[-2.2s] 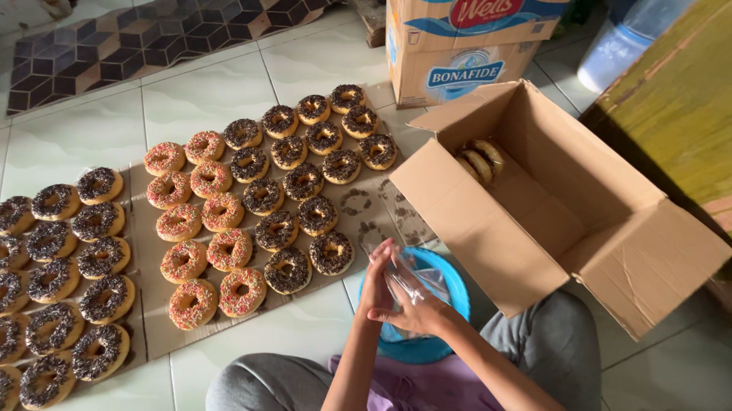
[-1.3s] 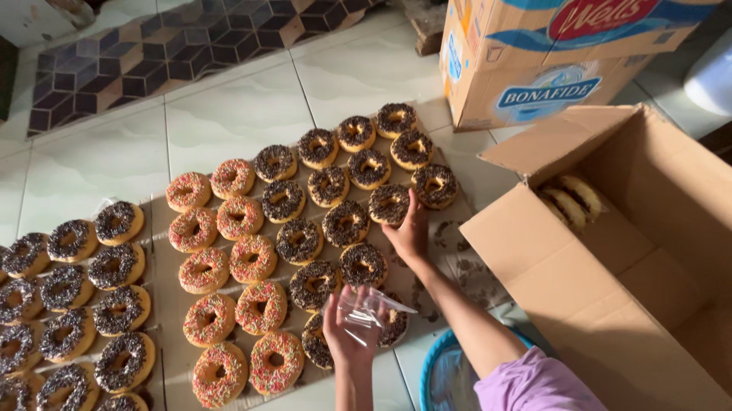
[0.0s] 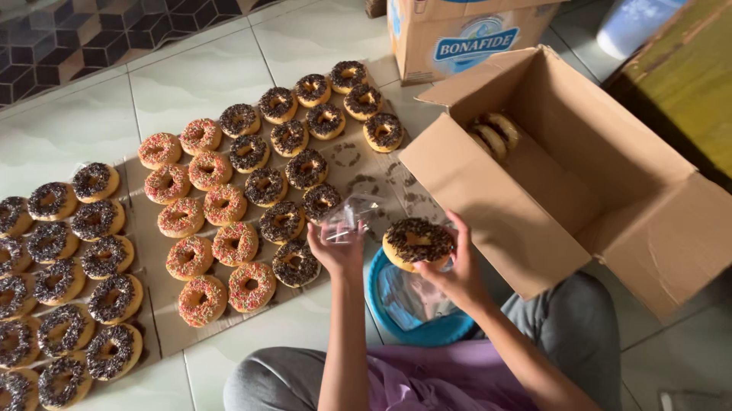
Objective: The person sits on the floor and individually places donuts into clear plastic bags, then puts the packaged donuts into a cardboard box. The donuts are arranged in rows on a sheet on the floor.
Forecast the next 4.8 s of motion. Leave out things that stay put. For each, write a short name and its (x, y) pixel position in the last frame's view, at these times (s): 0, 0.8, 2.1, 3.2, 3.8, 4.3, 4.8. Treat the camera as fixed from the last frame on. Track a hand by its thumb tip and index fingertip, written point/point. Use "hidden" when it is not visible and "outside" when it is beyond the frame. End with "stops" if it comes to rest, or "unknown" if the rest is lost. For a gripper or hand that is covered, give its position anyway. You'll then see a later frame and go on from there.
chocolate sprinkle donut: (417, 243) (419, 263) (408, 241) (389, 245) (428, 266) (428, 269) (431, 273)
clear plastic bag: (348, 220) (408, 255) (414, 258) (398, 250) (429, 263) stops
left hand: (311, 228)/(330, 220) (381, 257)/(386, 230) (364, 246)/(407, 232) (356, 238)/(389, 223) (389, 248)/(398, 249) (389, 244)/(389, 245) (394, 245)/(396, 244)
right hand: (417, 265)/(447, 212) (427, 301)/(466, 247) (419, 304)/(419, 292) (421, 266)/(416, 252) (456, 233)/(459, 236) (463, 249)/(457, 249) (465, 263)/(462, 259)

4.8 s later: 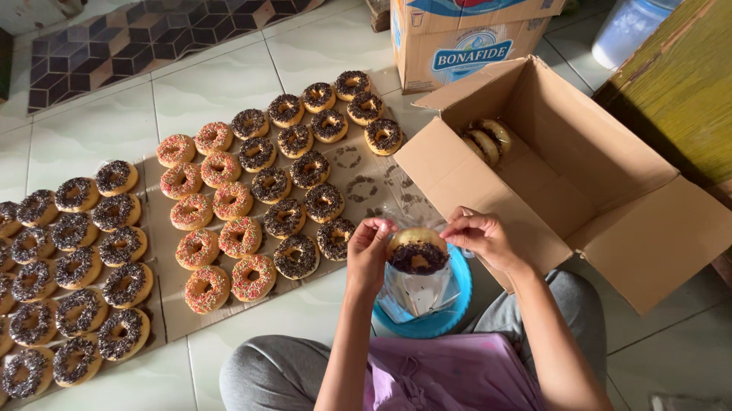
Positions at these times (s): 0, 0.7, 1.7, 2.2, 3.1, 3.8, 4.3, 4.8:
chocolate sprinkle donut: (416, 251) (415, 240) (387, 235) (511, 124) (500, 120) (512, 132) stops
clear plastic bag: (415, 242) (413, 236) (389, 232) (508, 119) (501, 118) (513, 131) stops
clear plastic bag: hidden hidden hidden hidden hidden (422, 279) (411, 265) (426, 255)
left hand: (384, 226)/(386, 225) (382, 221)/(377, 224) (342, 220)/(364, 215) (389, 217)/(378, 207) (407, 228)/(404, 218) (423, 287)/(419, 281) (391, 262)/(402, 262) (383, 261)/(394, 263)
right hand: (448, 243)/(445, 239) (449, 229)/(435, 221) (458, 224)/(459, 219) (500, 151)/(515, 148) (515, 109)/(525, 118) (407, 212)/(391, 184) (425, 259)/(440, 240) (444, 245)/(433, 244)

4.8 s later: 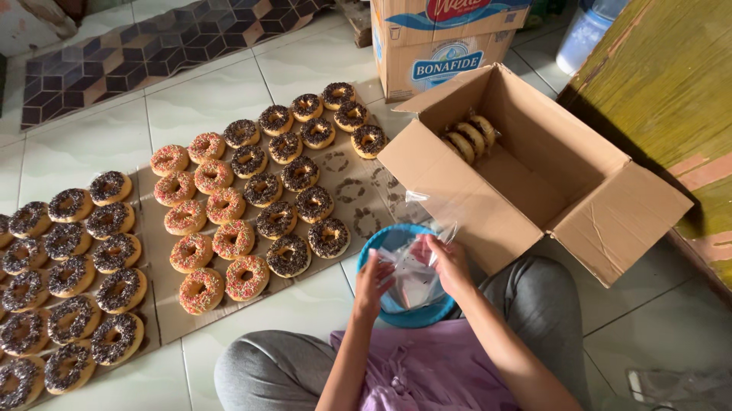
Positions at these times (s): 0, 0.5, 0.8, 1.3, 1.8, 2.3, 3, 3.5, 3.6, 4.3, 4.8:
clear plastic bag: (414, 249) (394, 245) (391, 241) (393, 282) (406, 275) (450, 230) (435, 225) (434, 237) (427, 238) (422, 240) (413, 251)
left hand: (374, 257)/(384, 259) (377, 247)/(363, 237) (372, 242)/(367, 233) (381, 267)/(389, 257) (403, 261)/(410, 256) (399, 263)/(391, 255) (430, 296)/(423, 256) (387, 241)/(387, 225) (383, 233)/(395, 228) (378, 239)/(406, 228) (387, 231)/(395, 217)
right hand: (429, 237)/(420, 237) (421, 277)/(418, 274) (405, 257)/(403, 261) (381, 288)/(379, 277) (409, 308)/(416, 301) (451, 229)/(441, 212) (431, 237)/(419, 225) (424, 246)/(415, 231) (418, 251)/(410, 230) (420, 250)/(413, 235) (379, 284)/(392, 238)

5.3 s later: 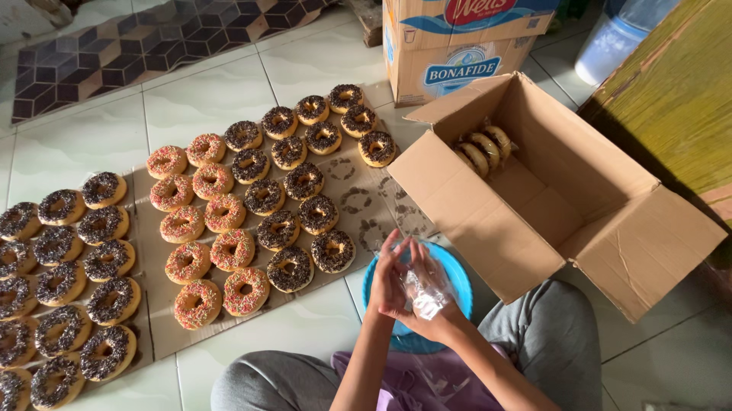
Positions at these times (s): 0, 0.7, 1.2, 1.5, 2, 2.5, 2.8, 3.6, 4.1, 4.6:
chocolate sprinkle donut: (376, 148) (376, 148) (376, 148) (376, 148) (376, 148) (376, 148) (376, 148) (382, 206) (420, 242) (412, 251)
clear plastic bag: (421, 285) (389, 273) (378, 276) (350, 244) (342, 219) (316, 210) (323, 202) (314, 192) (385, 225) (405, 242)
left hand: (396, 250)/(398, 231) (361, 240)/(378, 227) (357, 248)/(381, 237) (313, 233)/(329, 224) (309, 212)/(313, 210) (284, 206)/(289, 205) (289, 203)/(298, 199) (271, 206)/(289, 200) (352, 235)/(358, 207) (390, 239)/(400, 233)
right hand: (383, 312)/(406, 253) (415, 315)/(417, 314) (423, 240)/(422, 242) (403, 274)/(406, 244) (373, 226)/(372, 212) (395, 216)/(400, 187) (373, 172)/(396, 144) (382, 227)/(416, 190) (425, 268)/(463, 220) (419, 283)/(455, 233)

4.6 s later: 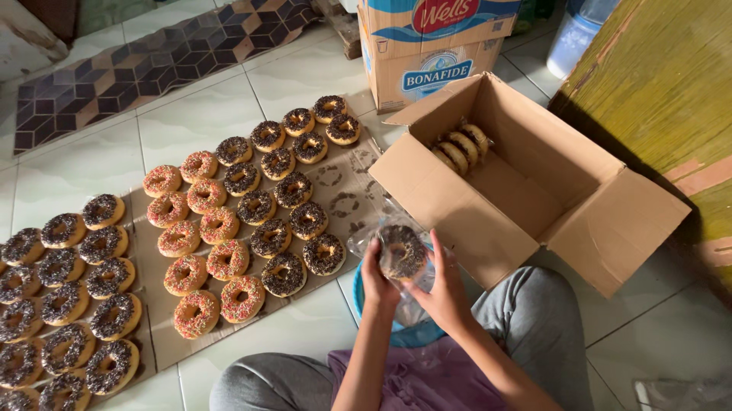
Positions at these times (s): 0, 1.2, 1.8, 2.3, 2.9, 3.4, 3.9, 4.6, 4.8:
chocolate sprinkle donut: (399, 252) (398, 247) (361, 249) (419, 272) (427, 264) (419, 252) (419, 249) (390, 246) (419, 226)
clear plastic bag: (391, 243) (399, 253) (365, 252) (415, 267) (426, 256) (418, 249) (417, 245) (391, 241) (417, 221)
left hand: (378, 243)/(388, 237) (356, 241)/(398, 230) (325, 247)/(356, 229) (386, 253)/(394, 255) (392, 238)/(392, 239) (394, 233)/(387, 237) (386, 233)/(383, 238) (341, 230)/(366, 219) (359, 224)/(389, 214)
right hand: (405, 281)/(434, 230) (402, 299)/(402, 289) (406, 296)/(401, 285) (427, 244)/(429, 244) (459, 245)/(454, 242) (454, 241)/(443, 235) (451, 230)/(449, 229) (446, 231)/(441, 224) (426, 241)/(426, 230)

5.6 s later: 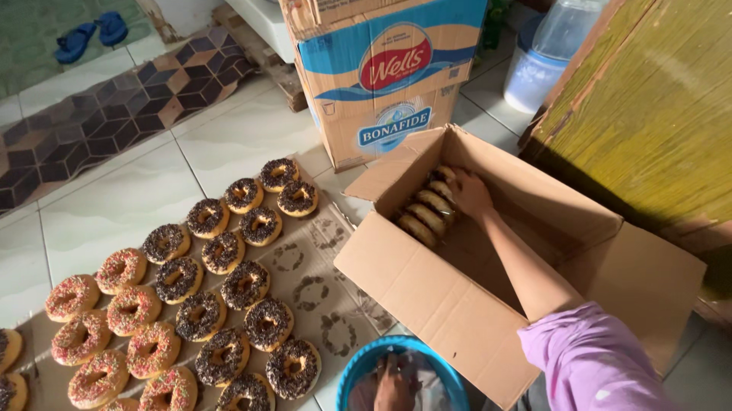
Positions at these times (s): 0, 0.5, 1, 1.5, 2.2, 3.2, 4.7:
chocolate sprinkle donut: (450, 178) (460, 189) stops
clear plastic bag: (450, 177) (461, 188) stops
clear plastic bag: (400, 382) (409, 407) (421, 404) outside outside outside (291, 304)
left hand: (429, 398)/(419, 368) (406, 381)/(404, 381) outside outside (434, 408)/(432, 394) outside (251, 318)/(284, 303)
right hand: (449, 180)/(454, 168) (430, 305)/(428, 313) outside/(424, 364) (456, 382)/(453, 375) outside/(459, 410) outside/(404, 392) (305, 234)/(329, 206)

